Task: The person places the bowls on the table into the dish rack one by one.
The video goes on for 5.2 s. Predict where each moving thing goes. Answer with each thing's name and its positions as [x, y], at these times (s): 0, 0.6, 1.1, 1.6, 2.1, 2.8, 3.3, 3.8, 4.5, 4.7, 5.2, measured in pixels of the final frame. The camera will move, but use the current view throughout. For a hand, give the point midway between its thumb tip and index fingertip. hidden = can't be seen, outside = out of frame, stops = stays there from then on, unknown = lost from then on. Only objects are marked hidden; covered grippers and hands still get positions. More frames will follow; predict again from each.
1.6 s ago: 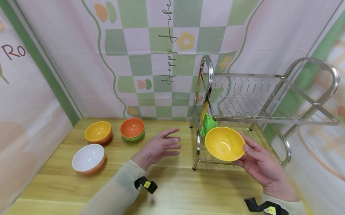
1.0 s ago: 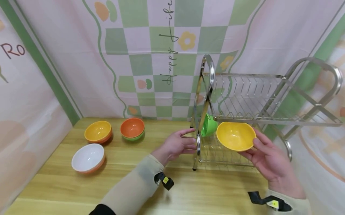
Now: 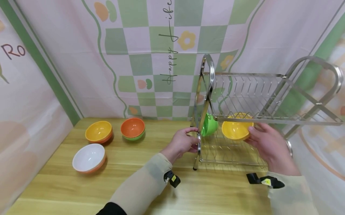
yellow bowl: [237, 127] [231, 127] [227, 127] [224, 128] [222, 129] [221, 128] [220, 129] [225, 126] stops
left hand: [208, 136] [207, 136] [208, 136] [208, 136] [208, 136] [208, 136] [208, 136] [207, 135] [207, 135] [205, 132] [186, 129]
right hand: [256, 122] [244, 120] [234, 116] [232, 116] [229, 116] [230, 116] [228, 114] [240, 109] [217, 126] [212, 129] [208, 129]

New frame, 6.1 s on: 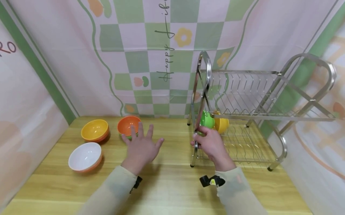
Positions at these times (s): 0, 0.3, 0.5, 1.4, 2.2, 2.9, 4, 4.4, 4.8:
left hand: [165, 131] [153, 130] [135, 131] [81, 143] [84, 151] [83, 152] [84, 149] [84, 148] [87, 146]

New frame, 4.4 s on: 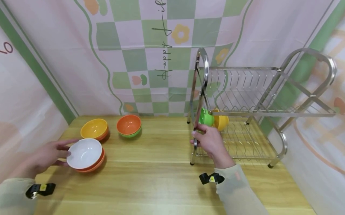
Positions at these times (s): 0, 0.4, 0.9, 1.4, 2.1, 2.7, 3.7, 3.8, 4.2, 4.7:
white bowl: [84, 153] [85, 151] [92, 151] [110, 154] [140, 156] [157, 154] [159, 152] [160, 152] [163, 151] [165, 151]
left hand: [83, 148] [86, 146] [93, 145] [110, 147] [137, 150] [153, 148] [155, 147] [156, 147] [158, 146] [160, 146]
right hand: [201, 128] [201, 128] [201, 128] [201, 128] [201, 128] [201, 128] [208, 133] [205, 137] [191, 140] [187, 142]

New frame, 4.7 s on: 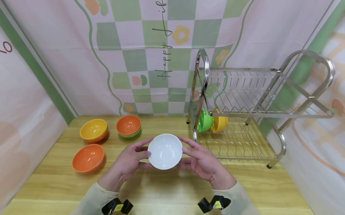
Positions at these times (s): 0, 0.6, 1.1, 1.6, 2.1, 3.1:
white bowl: [165, 151] [170, 150] [172, 150] [174, 148] [182, 148] [239, 132]
left hand: [160, 146] [165, 146] [167, 145] [169, 143] [177, 143] [200, 131]
right hand: [187, 143] [188, 142] [191, 141] [195, 139] [203, 139] [261, 129]

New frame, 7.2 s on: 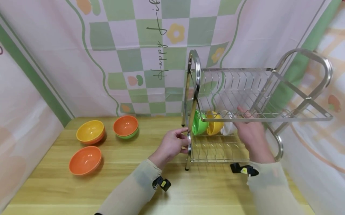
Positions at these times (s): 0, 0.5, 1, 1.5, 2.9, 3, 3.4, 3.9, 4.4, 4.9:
left hand: [197, 135] [198, 135] [184, 125] [170, 129] [70, 142] [68, 146] [70, 160] [77, 161] [81, 160] [85, 160]
right hand: [242, 110] [213, 128] [198, 132] [195, 134] stops

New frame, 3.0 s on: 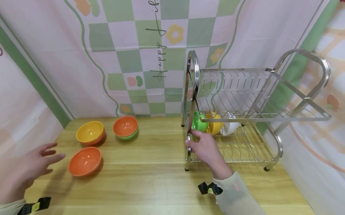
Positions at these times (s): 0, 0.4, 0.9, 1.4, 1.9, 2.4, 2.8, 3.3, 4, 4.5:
orange bowl: [85, 161] [85, 161] [85, 161] [86, 161] [88, 161] [92, 161] [96, 160] [101, 159] [107, 158] [122, 159]
left hand: [67, 147] [70, 160] [76, 161] [81, 161] [85, 161] [88, 160] [93, 158] unknown

